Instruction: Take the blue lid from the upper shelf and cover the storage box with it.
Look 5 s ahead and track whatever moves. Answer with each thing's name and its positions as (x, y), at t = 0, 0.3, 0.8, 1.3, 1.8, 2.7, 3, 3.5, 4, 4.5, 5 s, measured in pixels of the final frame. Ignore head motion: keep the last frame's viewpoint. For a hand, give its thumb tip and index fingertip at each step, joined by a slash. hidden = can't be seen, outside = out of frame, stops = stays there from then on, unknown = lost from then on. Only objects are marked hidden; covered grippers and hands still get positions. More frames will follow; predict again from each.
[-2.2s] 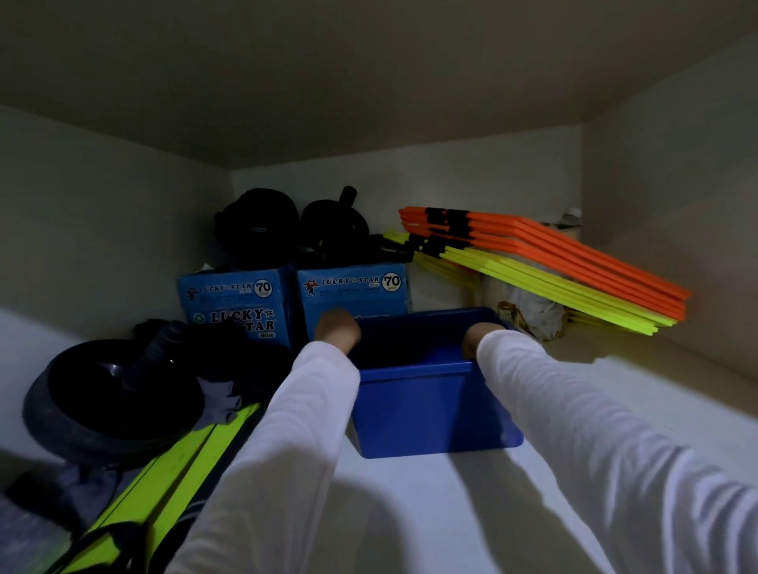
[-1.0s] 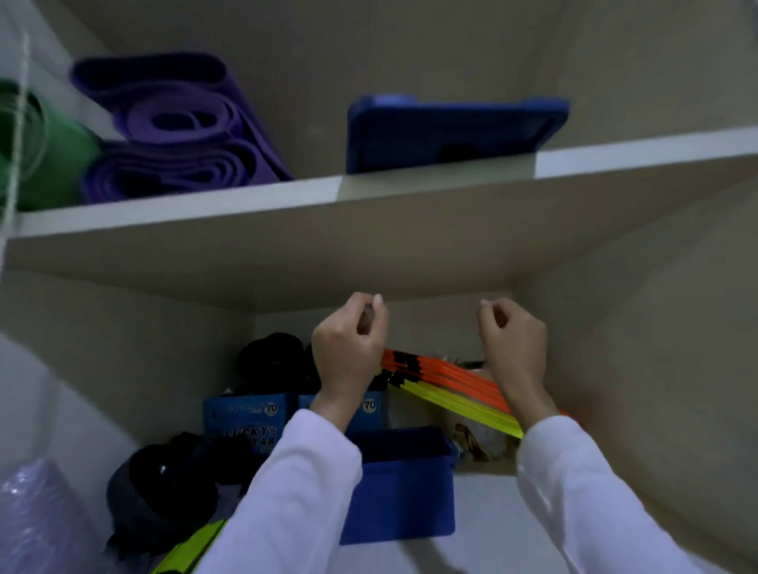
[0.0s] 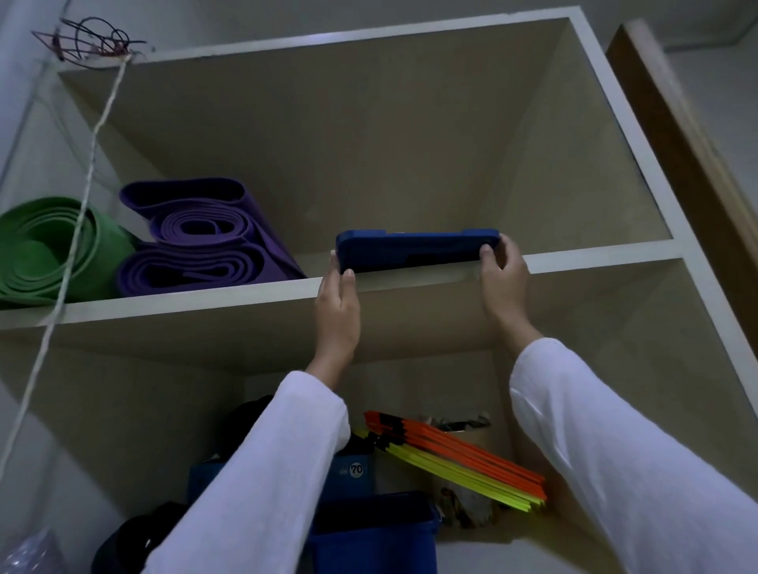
blue lid with black handle: (416, 251) (412, 234) (404, 180) (407, 379) (446, 507) (409, 479) (392, 479) (378, 505) (364, 523) stops
left hand: (347, 269)/(335, 246) (334, 253)/(313, 223) (294, 227)/(249, 187) (317, 372)/(296, 365) (351, 414)/(358, 403) (352, 431)/(353, 436) (331, 451)/(332, 443) (316, 500)/(308, 503) (301, 516)/(301, 521) (304, 520)/(293, 518) (308, 520)/(296, 515)
right hand: (487, 244)/(494, 231) (493, 224)/(504, 204) (531, 155)/(569, 115) (507, 311)/(507, 275) (483, 411)/(474, 383) (495, 461)/(487, 486) (464, 492)/(464, 496) (436, 488)/(437, 496) (427, 507)/(429, 515) (420, 500)/(427, 507) (421, 501)/(428, 505)

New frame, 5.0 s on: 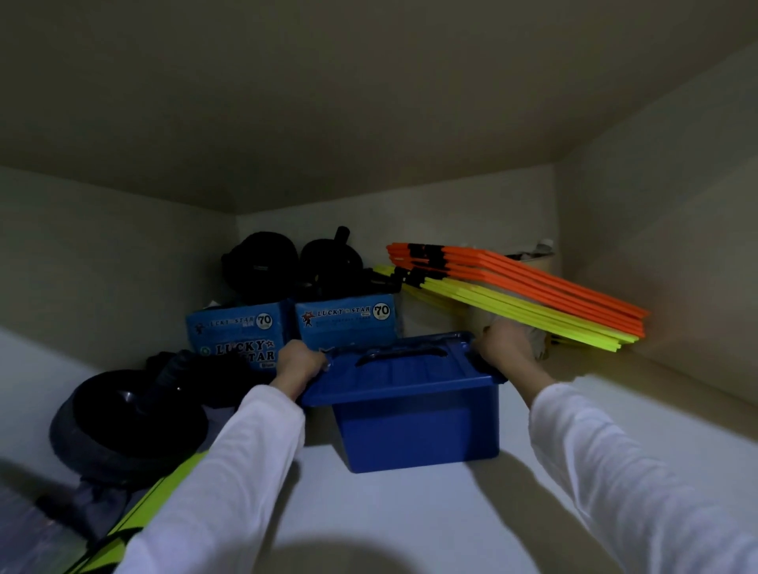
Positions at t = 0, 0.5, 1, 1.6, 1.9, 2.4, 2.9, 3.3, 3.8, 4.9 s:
blue lid with black handle: (400, 368) (403, 361) (413, 364) stops
left hand: (325, 368)/(309, 363) (331, 359)/(318, 358) (337, 359)/(325, 361) (341, 360)/(325, 363) (342, 360)/(324, 366) (341, 361)/(322, 365) (343, 361)/(334, 369) (341, 362)/(325, 366) (334, 358)/(334, 364) (347, 362)/(331, 367)
right hand: (474, 343)/(483, 347) (480, 330)/(478, 333) (482, 341)/(488, 348) (492, 337)/(491, 343) (487, 339)/(490, 347) (480, 345)/(480, 351) (473, 350)/(472, 349) stops

